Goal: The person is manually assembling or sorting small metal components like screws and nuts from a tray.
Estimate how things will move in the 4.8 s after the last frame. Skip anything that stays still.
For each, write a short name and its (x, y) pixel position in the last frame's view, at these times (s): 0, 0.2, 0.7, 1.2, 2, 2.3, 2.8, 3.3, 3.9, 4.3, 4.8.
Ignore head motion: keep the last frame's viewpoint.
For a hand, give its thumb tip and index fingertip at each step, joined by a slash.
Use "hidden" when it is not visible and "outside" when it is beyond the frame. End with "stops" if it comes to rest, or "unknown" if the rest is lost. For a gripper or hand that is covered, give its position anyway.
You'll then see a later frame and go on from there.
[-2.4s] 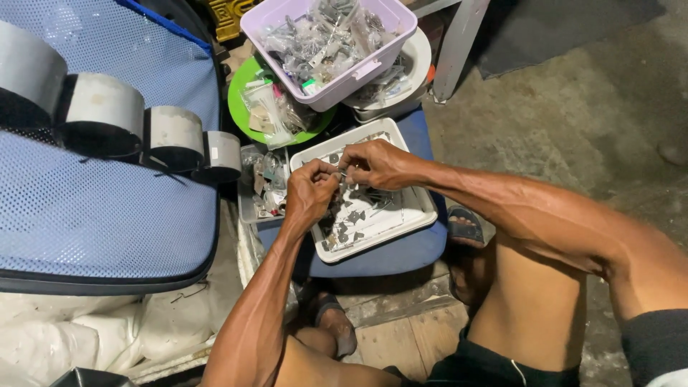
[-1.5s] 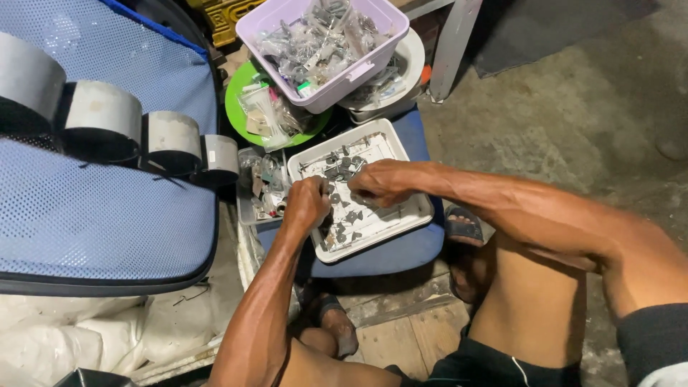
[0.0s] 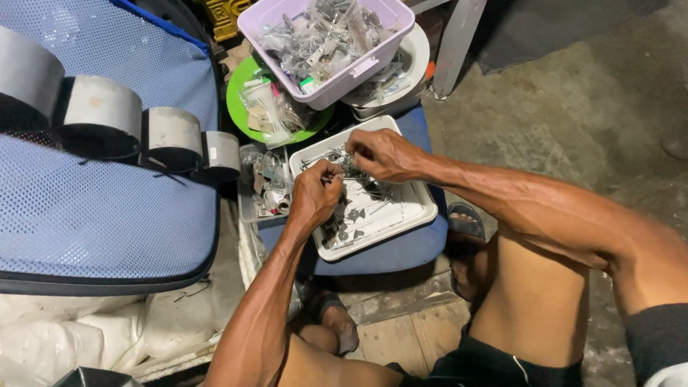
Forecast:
bunch of small metal nails: (337, 175) (333, 190) (314, 180) (329, 183) (333, 175) (335, 178) (342, 173) (324, 182) (323, 176) stops
thin metal nail: hidden hidden hidden (357, 184) (355, 179) (349, 178) (346, 173) hidden hidden hidden hidden
thin metal nail: hidden hidden hidden hidden hidden hidden hidden hidden (369, 186) (364, 181) (346, 181)
left hand: (341, 180)/(345, 176) (337, 201)/(339, 197) (314, 189)/(318, 184) (336, 192)/(331, 188) (337, 175)/(338, 178) (337, 178)/(341, 178) (342, 177)/(348, 175) (325, 198)/(331, 196) (326, 187)/(324, 185) (329, 182)/(326, 181) (329, 177)/(333, 178)
right hand: (356, 162)/(352, 154) (364, 172)/(359, 172) (397, 198)/(388, 199) (369, 189)/(371, 192) (366, 175)/(362, 176) (358, 174)/(356, 175) (350, 177)/(348, 171) (391, 198)/(385, 197) (396, 195)/(383, 193) (371, 177)/(371, 181) (359, 182)/(350, 180)

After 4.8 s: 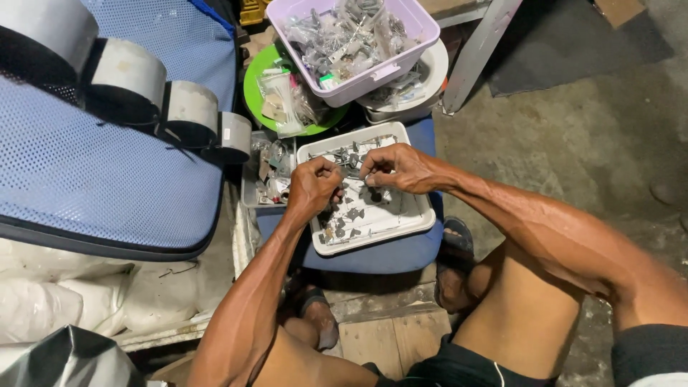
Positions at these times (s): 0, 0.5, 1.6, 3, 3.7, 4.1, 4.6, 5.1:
bunch of small metal nails: (338, 172) (353, 172) (370, 185) (353, 174) (362, 179) (373, 190) (375, 192) (345, 173)
left hand: (339, 173)/(342, 175) (354, 177)/(356, 176) (367, 193)/(374, 189) (356, 175)/(359, 177) (367, 187)/(370, 186) (371, 201)/(375, 194) (376, 202)/(373, 201) (343, 185)/(344, 182)
right hand: (369, 181)/(361, 178) (370, 179)/(361, 166) (398, 178)/(403, 174) (376, 180)/(371, 181) (383, 157)/(378, 148) (420, 182)/(405, 177) (413, 186)/(403, 178) (392, 166)/(393, 166)

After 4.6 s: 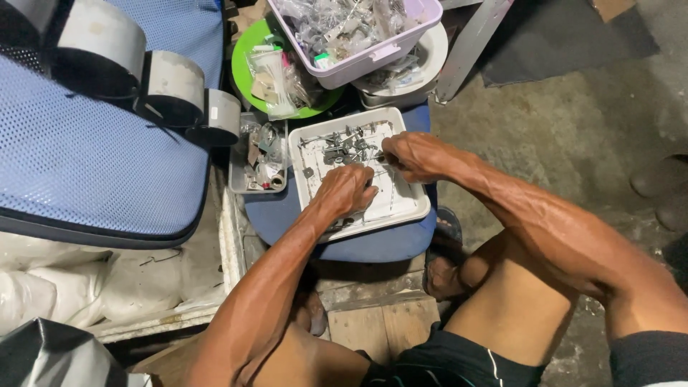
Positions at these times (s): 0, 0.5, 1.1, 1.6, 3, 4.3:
bunch of small metal nails: (369, 181) (338, 160) (346, 159) (343, 162) (354, 165) (366, 177)
thin metal nail: hidden (381, 156) (379, 162) (366, 165) hidden hidden
left hand: (369, 190)/(366, 189) (335, 173)/(336, 170) (344, 167)/(348, 160) (344, 163)/(346, 161) (353, 173)/(356, 170) (366, 188)/(365, 181)
right hand: (408, 175)/(398, 167) (388, 153)/(389, 153) (391, 163)/(383, 163) (376, 167)/(370, 166) (388, 153)/(388, 153) (386, 151)/(387, 144)

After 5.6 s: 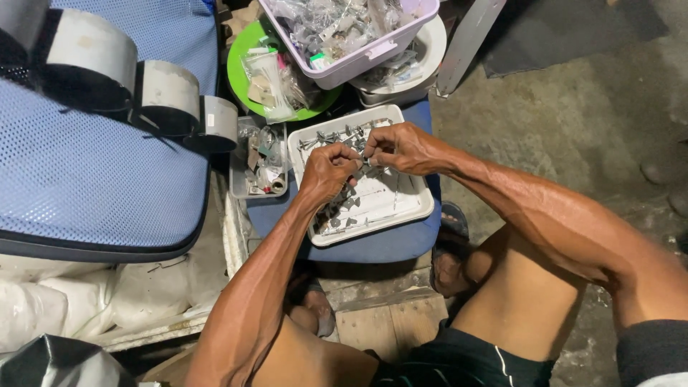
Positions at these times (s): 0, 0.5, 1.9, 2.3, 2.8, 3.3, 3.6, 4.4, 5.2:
bunch of small metal nails: (356, 160) (357, 164) (352, 156) (353, 153) (337, 156) (344, 159) (353, 160) (333, 157) (346, 150)
thin metal nail: hidden hidden hidden (375, 160) (364, 162) (356, 164) (359, 160) hidden hidden
left hand: (356, 165)/(359, 158) (356, 167)/(360, 162) (357, 168)/(354, 162) (355, 162)/(351, 161) (339, 156)/(343, 158) (343, 159)/(346, 157) (355, 163)/(359, 160) (342, 158)/(342, 161) (345, 140)/(349, 156)
right hand: (372, 159)/(368, 157) (371, 162)/(373, 161) (403, 172)/(396, 169) (388, 161)/(384, 159) (377, 166)/(372, 161) (370, 169)/(366, 171) (366, 162)/(365, 155) (381, 165)/(379, 160) (361, 146)/(364, 143)

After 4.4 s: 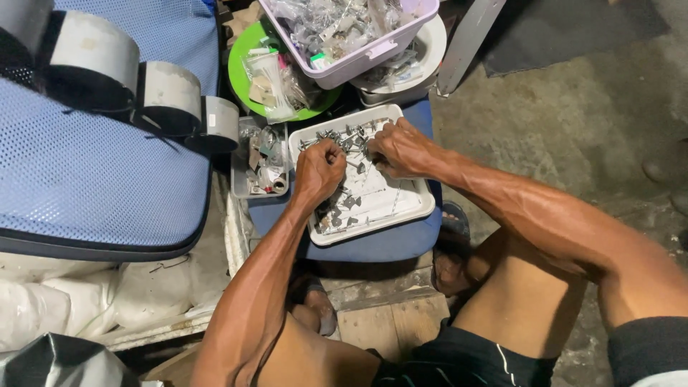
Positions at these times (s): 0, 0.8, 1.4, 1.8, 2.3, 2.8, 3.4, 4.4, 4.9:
bunch of small metal nails: (334, 157) (347, 149) (329, 156) (335, 152) (352, 156) (351, 154) (353, 157) (343, 156) (325, 157)
left hand: (344, 158)/(343, 161) (347, 140)/(351, 156) (331, 158)/(331, 158) (334, 156)/(340, 139) (353, 161)/(356, 160) (350, 166)/(354, 164) (350, 161)/(353, 160) (352, 167)/(340, 162) (333, 163)/(336, 154)
right hand: (382, 164)/(380, 159) (362, 145)/(365, 142) (356, 156)/(349, 145) (360, 157)/(361, 154) (365, 143)/(358, 135) (358, 157)/(357, 150) (366, 150)/(362, 145) (372, 135)/(370, 137) (372, 149)/(367, 143)

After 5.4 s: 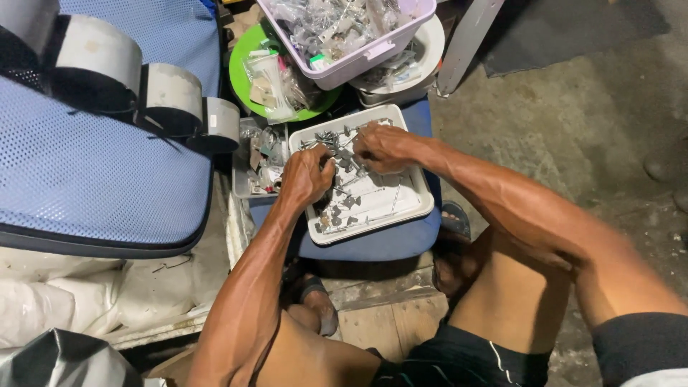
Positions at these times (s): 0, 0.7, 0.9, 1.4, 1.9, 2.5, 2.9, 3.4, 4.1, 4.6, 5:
bunch of small metal nails: (326, 160) (348, 160) (345, 158) (343, 161) (350, 163) (324, 151) (330, 161) (351, 160) (348, 160) (339, 153) (341, 159)
thin metal nail: hidden (372, 166) (367, 164) (353, 165) (354, 163) hidden hidden hidden hidden hidden hidden
left hand: (331, 167)/(332, 163) (350, 168)/(347, 165) (344, 170)/(343, 171) (341, 158)/(341, 157) (350, 160)/(352, 155) (331, 152)/(334, 149) (339, 164)/(340, 165) (363, 162)/(366, 157) (350, 164)/(350, 162) (351, 157)/(348, 149) (351, 166)/(347, 161)
right hand: (366, 167)/(367, 165) (379, 163)/(386, 162) (381, 162)/(375, 159) (369, 168)/(365, 167) (361, 164)/(361, 162) (370, 139)/(364, 134) (370, 151)/(365, 145) (367, 145)/(372, 148) (359, 150)/(360, 150) (359, 146)/(355, 148) (375, 126)/(369, 124)

